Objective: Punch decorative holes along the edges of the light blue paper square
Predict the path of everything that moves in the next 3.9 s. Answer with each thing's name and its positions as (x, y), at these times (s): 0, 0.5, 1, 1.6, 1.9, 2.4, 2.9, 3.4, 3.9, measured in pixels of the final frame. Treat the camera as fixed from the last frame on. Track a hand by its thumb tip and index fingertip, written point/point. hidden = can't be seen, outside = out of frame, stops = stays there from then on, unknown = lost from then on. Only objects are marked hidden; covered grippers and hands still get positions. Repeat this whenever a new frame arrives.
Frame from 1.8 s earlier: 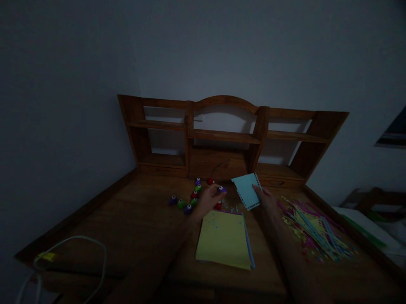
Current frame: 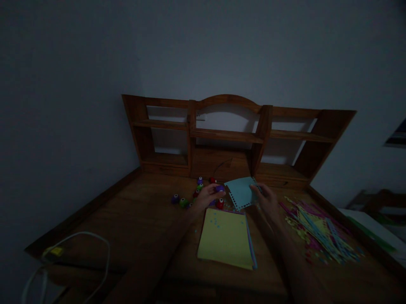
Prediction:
light blue paper square: (241, 193) (241, 193) (241, 192) (240, 197) (239, 198) (238, 199) (238, 200) (238, 198) (240, 197)
right hand: (253, 187)/(252, 187) (251, 188)/(250, 187) (251, 188)/(250, 187) (249, 189)/(247, 189) (248, 190)/(246, 189) (247, 191)/(245, 191) (245, 192)/(243, 192) (247, 190)/(245, 191) (249, 189)/(247, 190)

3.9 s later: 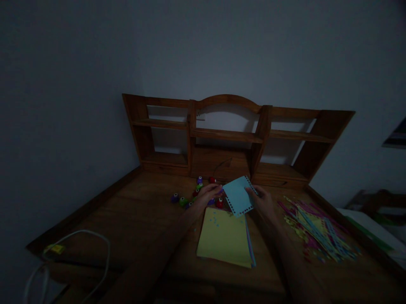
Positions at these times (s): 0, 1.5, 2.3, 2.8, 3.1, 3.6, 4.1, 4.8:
light blue paper square: (239, 196) (237, 213) (241, 183) (236, 186) (234, 186) (233, 187) (238, 184) (238, 184)
purple craft punch: (219, 190) hidden (218, 190) (220, 194) (221, 195) (222, 196) (221, 194) (211, 185)
right hand: (248, 189)/(246, 189) (239, 200)/(240, 202) (247, 190)/(246, 193) (245, 191)/(244, 195) (243, 192)/(242, 197) (242, 192)/(241, 198) (246, 190)/(245, 195) (245, 191)/(243, 191)

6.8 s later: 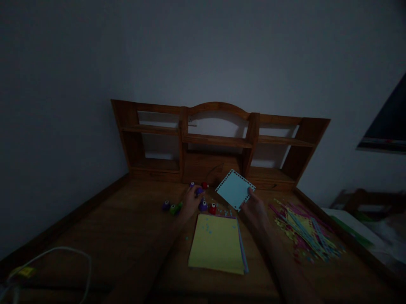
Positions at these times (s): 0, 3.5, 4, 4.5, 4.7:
left hand: (203, 192)/(202, 189) (230, 213)/(225, 205) stops
right hand: (247, 189)/(241, 185) (233, 194)/(233, 197) unknown

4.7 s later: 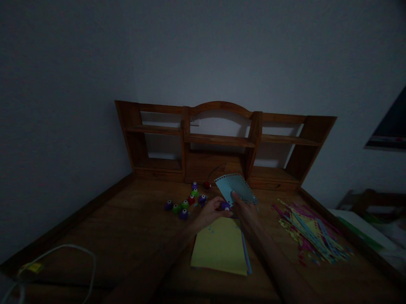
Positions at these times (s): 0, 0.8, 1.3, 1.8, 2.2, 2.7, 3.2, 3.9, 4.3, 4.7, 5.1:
light blue paper square: (235, 188) (234, 187) (234, 186) (236, 187) (235, 187) (234, 187) (233, 188) (242, 186) (243, 187) (239, 186) (248, 189)
purple craft punch: (225, 206) (226, 205) (224, 204) (225, 204) (224, 204) (224, 205) (224, 205) (224, 207) (218, 200) (211, 197) (210, 197)
left hand: (232, 215)/(227, 206) (231, 212)/(228, 204) (229, 206)/(227, 201) (229, 208)/(228, 204) (229, 209)/(229, 204) (228, 209)/(229, 205) (229, 209)/(228, 207) (229, 211)/(229, 207) (223, 200)/(222, 199) (215, 193)/(215, 192) (211, 192)/(213, 194)

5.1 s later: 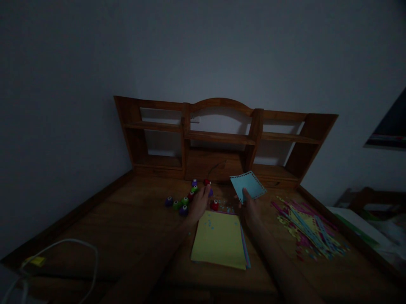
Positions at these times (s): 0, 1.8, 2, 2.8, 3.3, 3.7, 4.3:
light blue paper square: (247, 187) (241, 184) (241, 184) (238, 184) (236, 185) (233, 186) (229, 187)
green craft punch: (185, 201) hidden hidden (196, 187) (205, 191) (212, 189) (215, 193)
right hand: (245, 189)/(242, 192) (231, 195)/(234, 198) (230, 196)/(232, 198) (231, 195)/(229, 198) (229, 195)/(228, 199) (228, 196)/(228, 203) (227, 197)/(226, 205)

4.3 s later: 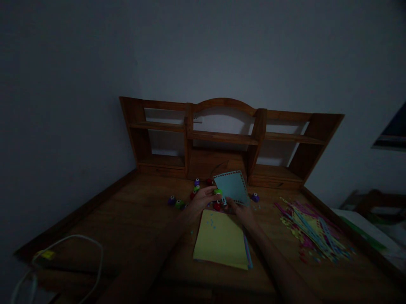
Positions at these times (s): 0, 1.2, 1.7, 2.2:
right hand: (229, 197)/(228, 205) (228, 197)/(229, 213) (227, 199)/(228, 215) (229, 197)/(227, 208)

